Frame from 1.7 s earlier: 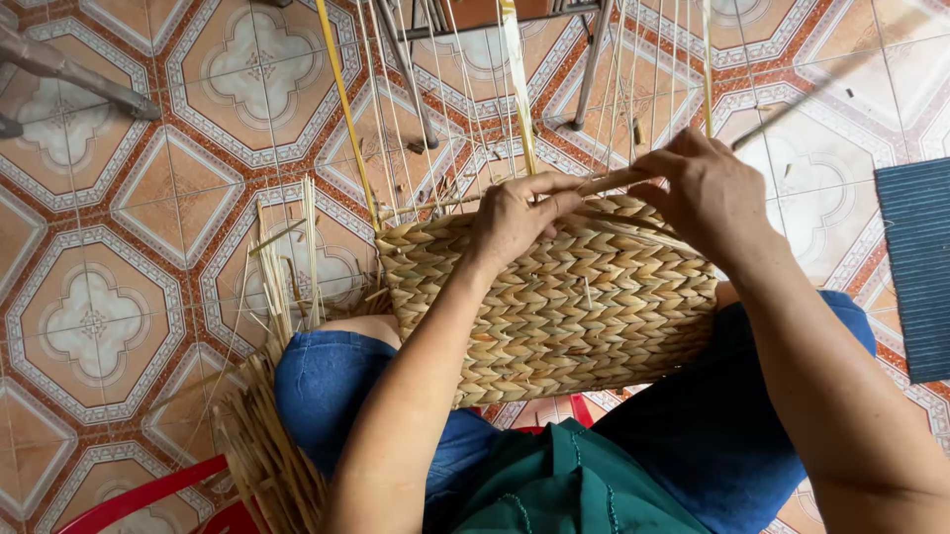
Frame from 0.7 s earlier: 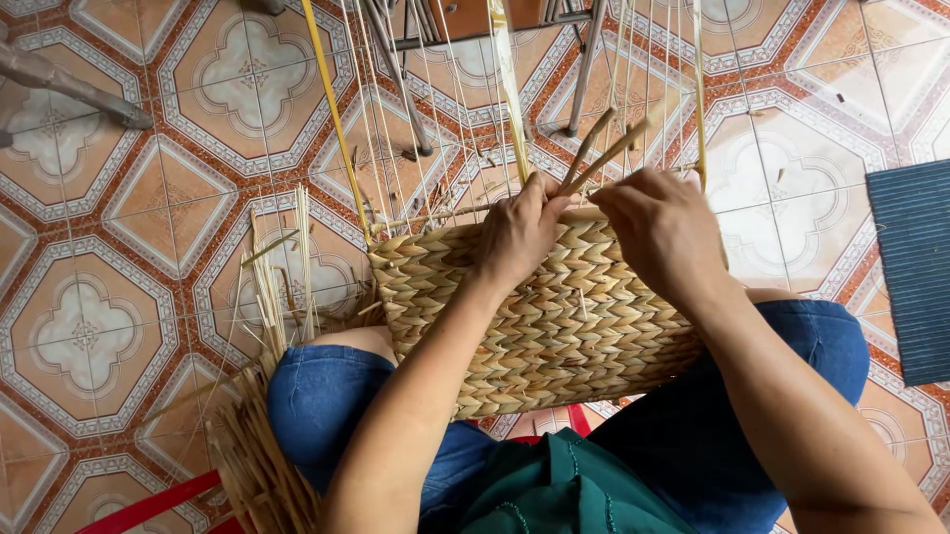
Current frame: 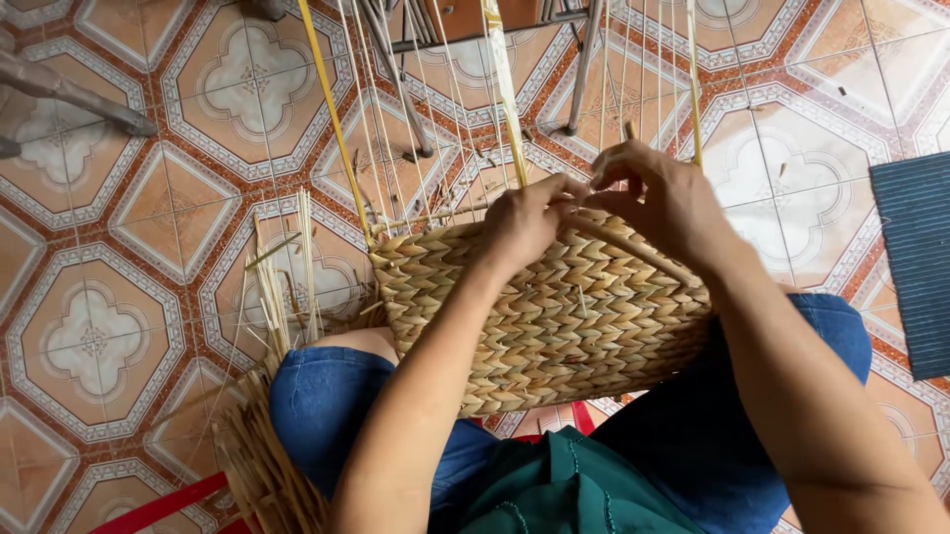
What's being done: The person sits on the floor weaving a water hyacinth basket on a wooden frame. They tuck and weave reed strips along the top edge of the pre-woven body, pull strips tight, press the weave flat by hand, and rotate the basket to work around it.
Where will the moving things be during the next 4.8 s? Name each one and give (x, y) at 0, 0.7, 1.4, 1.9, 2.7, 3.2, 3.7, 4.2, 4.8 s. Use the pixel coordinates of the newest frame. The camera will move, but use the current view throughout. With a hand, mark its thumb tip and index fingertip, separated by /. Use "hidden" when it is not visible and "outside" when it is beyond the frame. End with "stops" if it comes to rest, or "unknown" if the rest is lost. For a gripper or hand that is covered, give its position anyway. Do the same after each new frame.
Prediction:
woven water hyacinth basket on frame: (540, 282) (535, 278) (531, 278) stops
dried reed strip: (629, 141) (636, 213) (658, 128) (776, 172) (692, 199) (780, 244) (654, 136) (753, 181) (715, 228)
tan reed strip: (631, 248) (629, 231) (641, 242) (649, 249) (651, 245) (653, 237) (655, 229) (662, 241) (654, 228)
left hand: (572, 200)/(582, 198) (589, 198)/(570, 179) (572, 196)/(570, 197) (565, 187)/(571, 194) (559, 193)/(557, 185) (595, 184)/(599, 192) (590, 189)/(593, 167) (602, 186)/(612, 185) (595, 194)/(593, 185)
right hand: (596, 190)/(600, 177) (613, 208)/(628, 190) (596, 199)/(617, 188) (648, 158)/(620, 168) (654, 199)/(687, 197) (633, 203)/(640, 187) (624, 164)/(622, 153) (631, 190)/(641, 168) (641, 198)/(652, 194)

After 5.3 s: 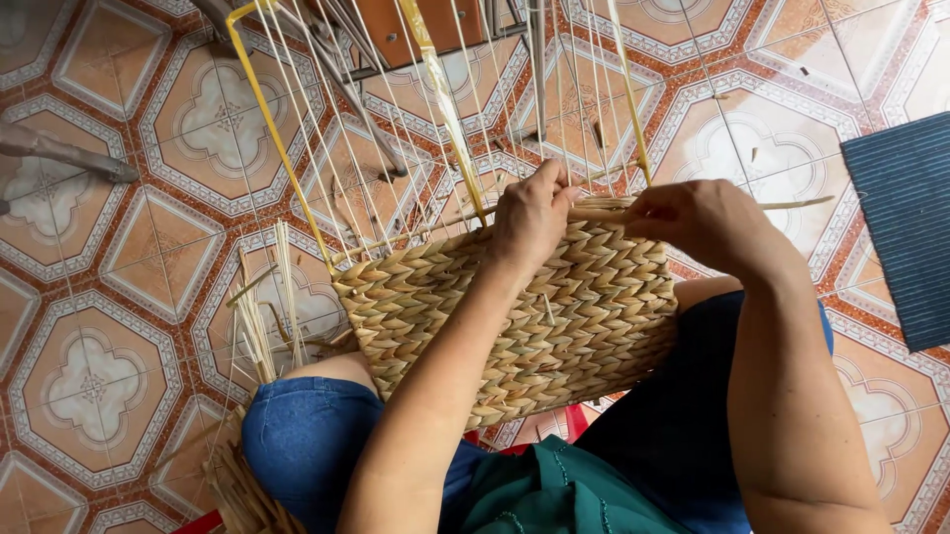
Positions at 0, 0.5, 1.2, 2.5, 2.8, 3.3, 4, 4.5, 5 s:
dried reed strip: (698, 211) (659, 96) (662, 189) (699, 203) (690, 207) (687, 206) (700, 205) (714, 202) (717, 204)
tan reed strip: (666, 237) (717, 245) (677, 244) (744, 248) (728, 250) (729, 246) (726, 247) (751, 192) (616, 104)
left hand: (577, 188)/(568, 185) (580, 191)/(574, 184) (600, 195)/(604, 183) (535, 168)/(539, 150) (531, 218)/(538, 209) (584, 285)/(588, 263) (574, 226)/(572, 200) (591, 180)/(584, 176) (594, 184)/(589, 184)
right hand: (631, 236)/(629, 225) (609, 182)/(602, 173) (643, 188)/(655, 176) (610, 215)/(621, 202) (626, 190)/(639, 186) (628, 194)/(645, 181) (619, 191)/(635, 189) (613, 199)/(622, 193) (618, 178)/(612, 171)

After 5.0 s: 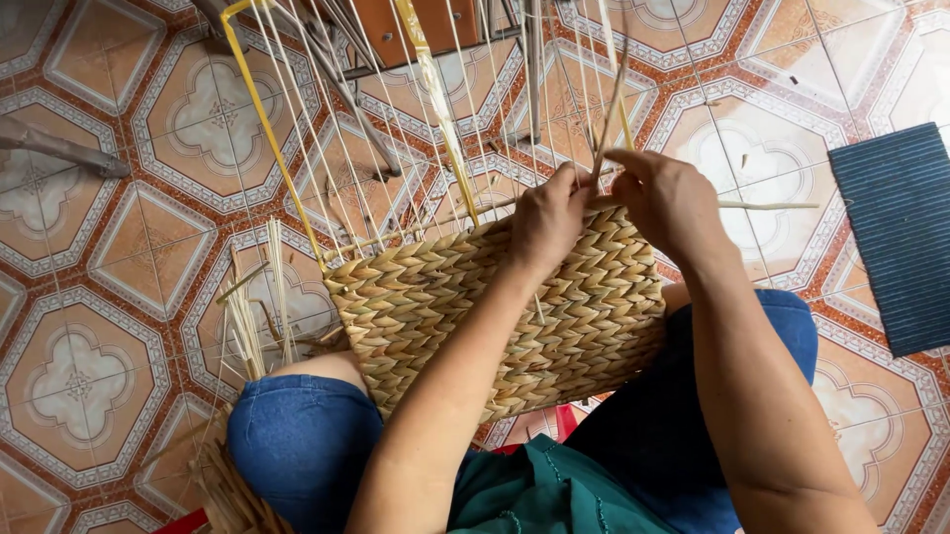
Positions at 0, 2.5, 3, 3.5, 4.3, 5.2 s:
woven water hyacinth basket on frame: (490, 285) hidden (485, 329) (504, 293) (505, 283) (500, 281)
dried reed strip: (712, 205) hidden (713, 214) (728, 183) hidden hidden
tan reed strip: (613, 104) hidden (674, 267) (711, 249) hidden hidden
long dried reed strip: hidden (222, 502) (457, 347) (833, 159) (791, 173) (747, 208)
left hand: (590, 183)/(585, 183) (205, 464)/(207, 455) (525, 345)/(526, 322) (612, 192)/(606, 170) (609, 194)/(604, 190) (609, 182)/(606, 179)

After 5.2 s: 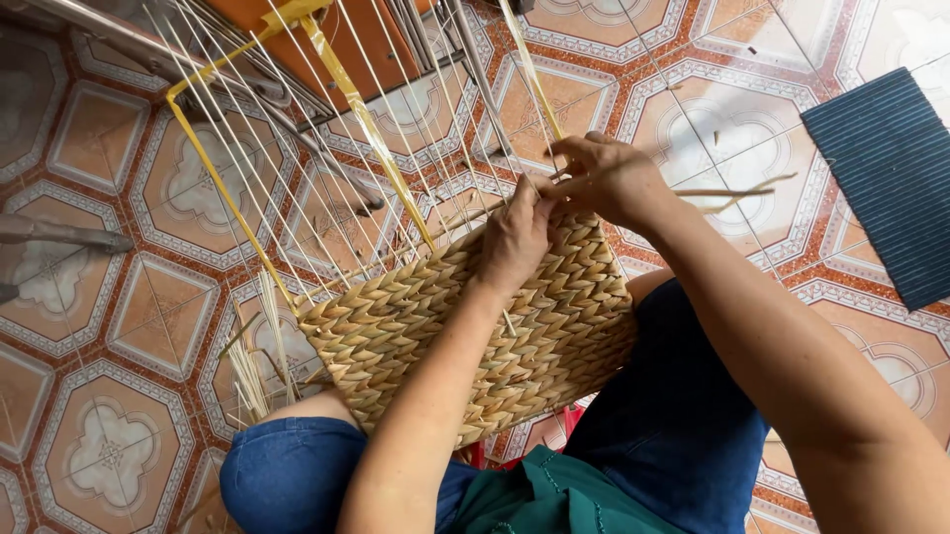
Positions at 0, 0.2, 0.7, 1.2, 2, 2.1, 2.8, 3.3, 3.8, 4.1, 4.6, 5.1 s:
long dried reed strip: (683, 196) (723, 223) (719, 185) (735, 218) (532, 88) (543, 95) (487, 141) (509, 152) (603, 185) (621, 165) (700, 99) (426, 135)
left hand: (548, 190)/(546, 187) (546, 181)/(545, 183) (560, 181)/(564, 180) (561, 186)/(556, 164) (578, 213)/(570, 204) (577, 209)/(569, 204) (578, 204)/(570, 200) (567, 193)/(556, 189) (562, 192)/(553, 188) (560, 193)/(553, 193) (583, 206)/(573, 191) (567, 172)/(567, 174)
right hand: (558, 188)/(558, 158) (581, 165)/(575, 169) (599, 189)/(623, 180) (611, 200)/(618, 187) (582, 202)/(570, 189) (588, 192)/(577, 181) (577, 185)/(565, 195) (596, 160)/(579, 160) (602, 156)/(595, 174) (628, 134)/(627, 156) (711, 81)/(709, 65) (611, 196)/(611, 184)

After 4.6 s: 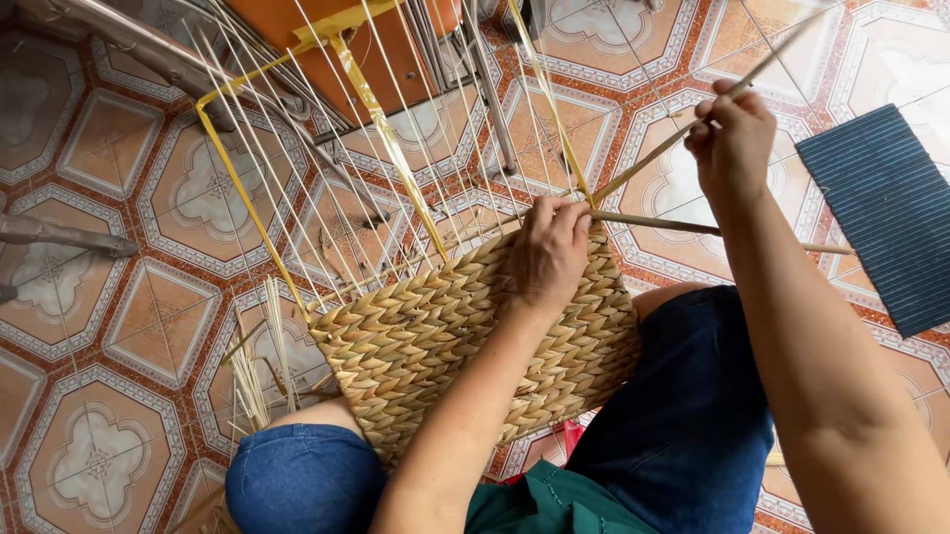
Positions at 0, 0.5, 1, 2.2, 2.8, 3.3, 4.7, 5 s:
long dried reed strip: (705, 119) (441, 145) (604, 179) (757, 111) (750, 108) (743, 105) (540, 241) (540, 171)
left hand: (591, 217)/(582, 203) (577, 184)/(575, 186) (570, 200)/(581, 185) (565, 183)/(561, 191) (558, 194)/(548, 185) (578, 218)/(568, 212) (588, 223)/(582, 217) (546, 215)/(543, 190)
right hand: (716, 102)/(714, 87) (618, 209)/(619, 197) (584, 189)/(586, 187) (588, 202)/(572, 197) (570, 213)/(572, 201) (592, 203)/(590, 184) (576, 194)/(572, 185) (573, 198)/(564, 185)

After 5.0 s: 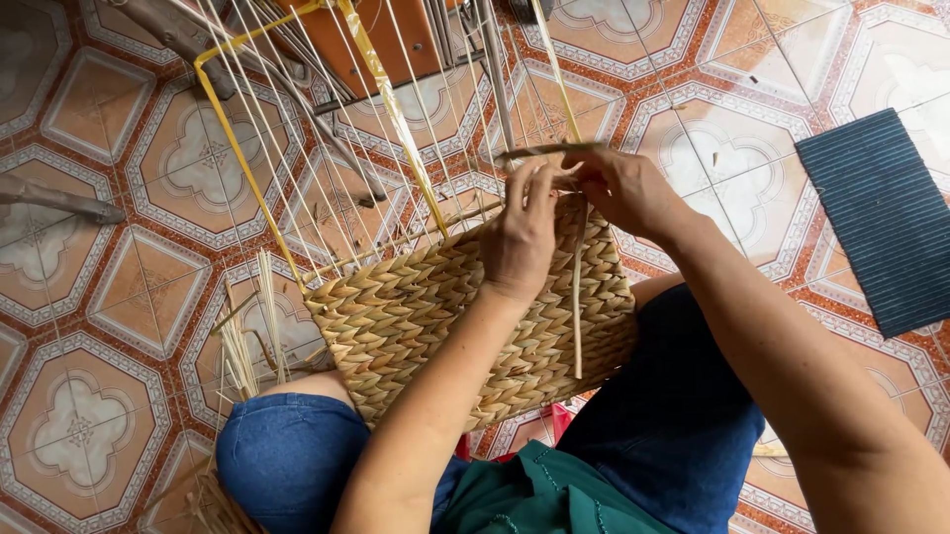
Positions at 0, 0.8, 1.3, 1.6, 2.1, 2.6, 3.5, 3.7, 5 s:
long dried reed strip: (549, 150) (535, 206) (552, 134) (538, 178) (488, 186) (435, 194) (535, 140) (562, 125) (516, 151)
left hand: (554, 195)/(553, 170) (528, 214)/(535, 204) (558, 187)/(556, 166) (589, 206)/(582, 207) (559, 226)/(536, 193) (524, 196)/(509, 190) (550, 227)/(552, 207) (517, 209)/(515, 202) (522, 201)/(523, 202)
right hand: (580, 181)/(572, 166) (583, 189)/(576, 176) (575, 180)/(577, 173) (571, 180)/(572, 178) (570, 175)/(570, 173) (546, 196)/(545, 188) (543, 197)/(547, 195) (546, 190)/(548, 189) (540, 186)/(540, 183)

